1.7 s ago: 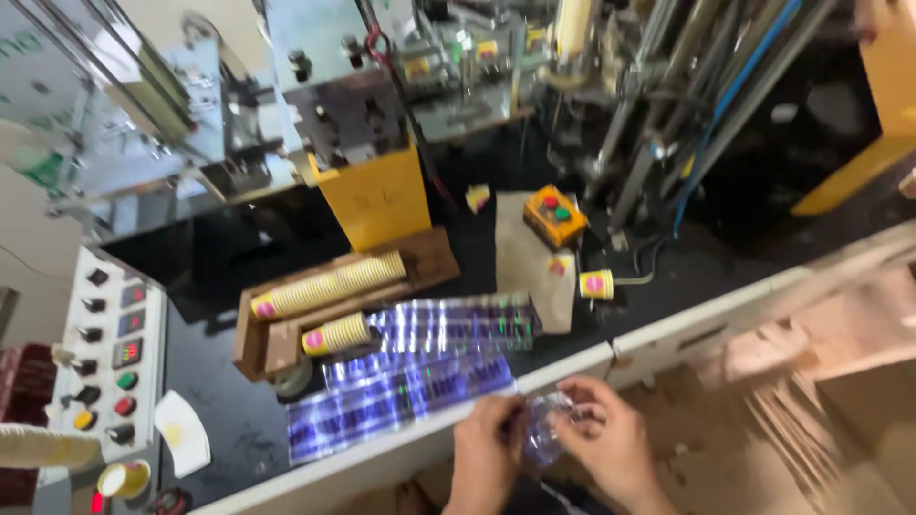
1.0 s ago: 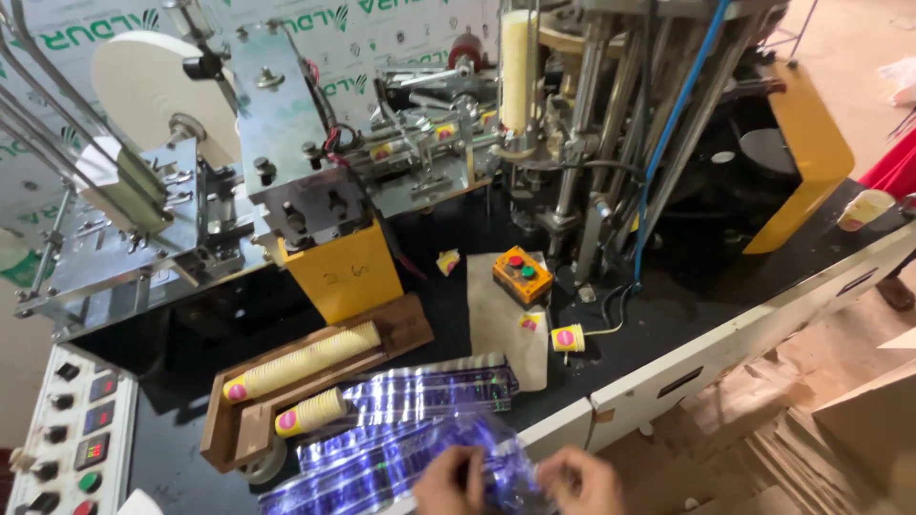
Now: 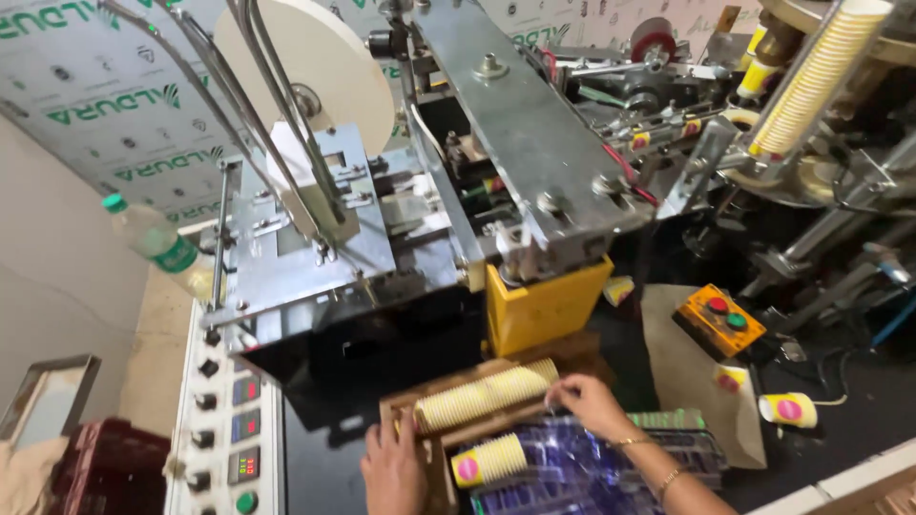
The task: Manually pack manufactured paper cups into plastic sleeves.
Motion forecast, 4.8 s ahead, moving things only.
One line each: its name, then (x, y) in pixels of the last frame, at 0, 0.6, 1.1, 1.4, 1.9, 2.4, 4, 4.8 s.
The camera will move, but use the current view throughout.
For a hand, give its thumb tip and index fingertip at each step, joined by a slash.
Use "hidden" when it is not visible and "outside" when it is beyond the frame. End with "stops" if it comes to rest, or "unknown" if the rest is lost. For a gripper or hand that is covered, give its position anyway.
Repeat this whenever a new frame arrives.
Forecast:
clear plastic sleeve with blue print: (572, 458) (598, 464) (710, 514) outside outside outside outside outside
long stack of yellow paper cups: (484, 396) (490, 396) (515, 477) outside outside outside hidden outside
left hand: (416, 452)/(405, 405) (410, 421)/(410, 396) (491, 416)/(480, 385) (665, 452)/(653, 402) outside/(873, 508) outside unknown
right hand: (554, 388)/(553, 400) (575, 403)/(577, 412) outside outside/(864, 507) outside outside outside outside

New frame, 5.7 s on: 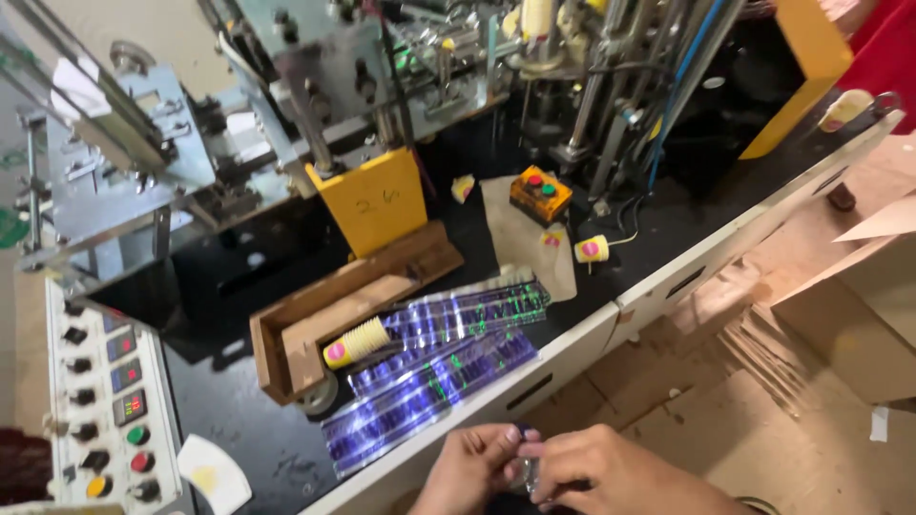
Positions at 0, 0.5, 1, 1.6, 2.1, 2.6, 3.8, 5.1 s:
clear plastic sleeve with blue print: (527, 472) (541, 433) (540, 430) (529, 426) (552, 433) (447, 355) (428, 342) (428, 342)
long stack of yellow paper cups: hidden hidden (537, 429) (528, 423) (552, 434) (447, 355) (428, 342) (428, 342)
left hand: (514, 431)/(531, 441) (541, 436)/(537, 425) (526, 428)/(530, 413) (532, 436)/(531, 429) (545, 432)/(535, 383) (422, 408)/(399, 388) (340, 320)/(341, 302) unknown
right hand: (553, 497)/(550, 491) (546, 448)/(540, 409) (552, 432)/(558, 419) (555, 440)/(568, 432) (595, 444)/(601, 450) (795, 427)/(794, 450) (517, 298)/(513, 282) unknown

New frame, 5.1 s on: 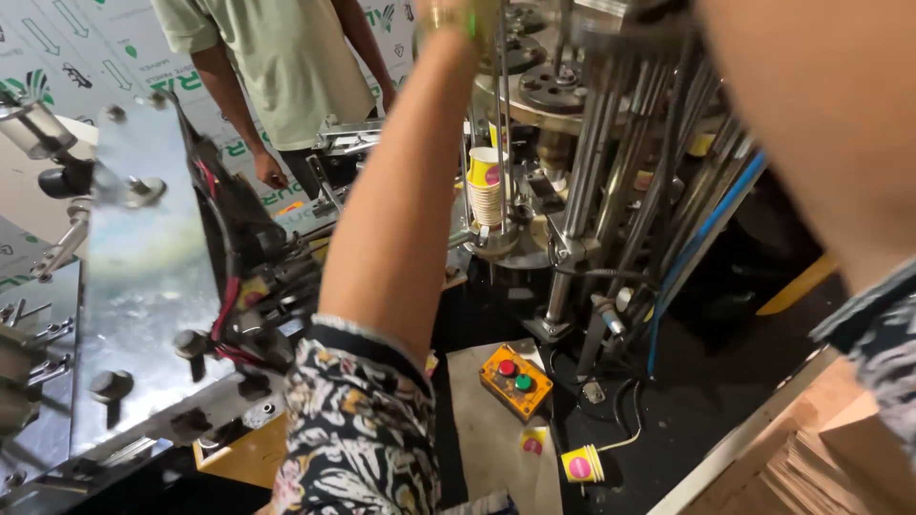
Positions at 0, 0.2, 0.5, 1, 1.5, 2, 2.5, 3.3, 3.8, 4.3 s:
medium stack of yellow paper cups: hidden hidden (513, 386) outside outside stops

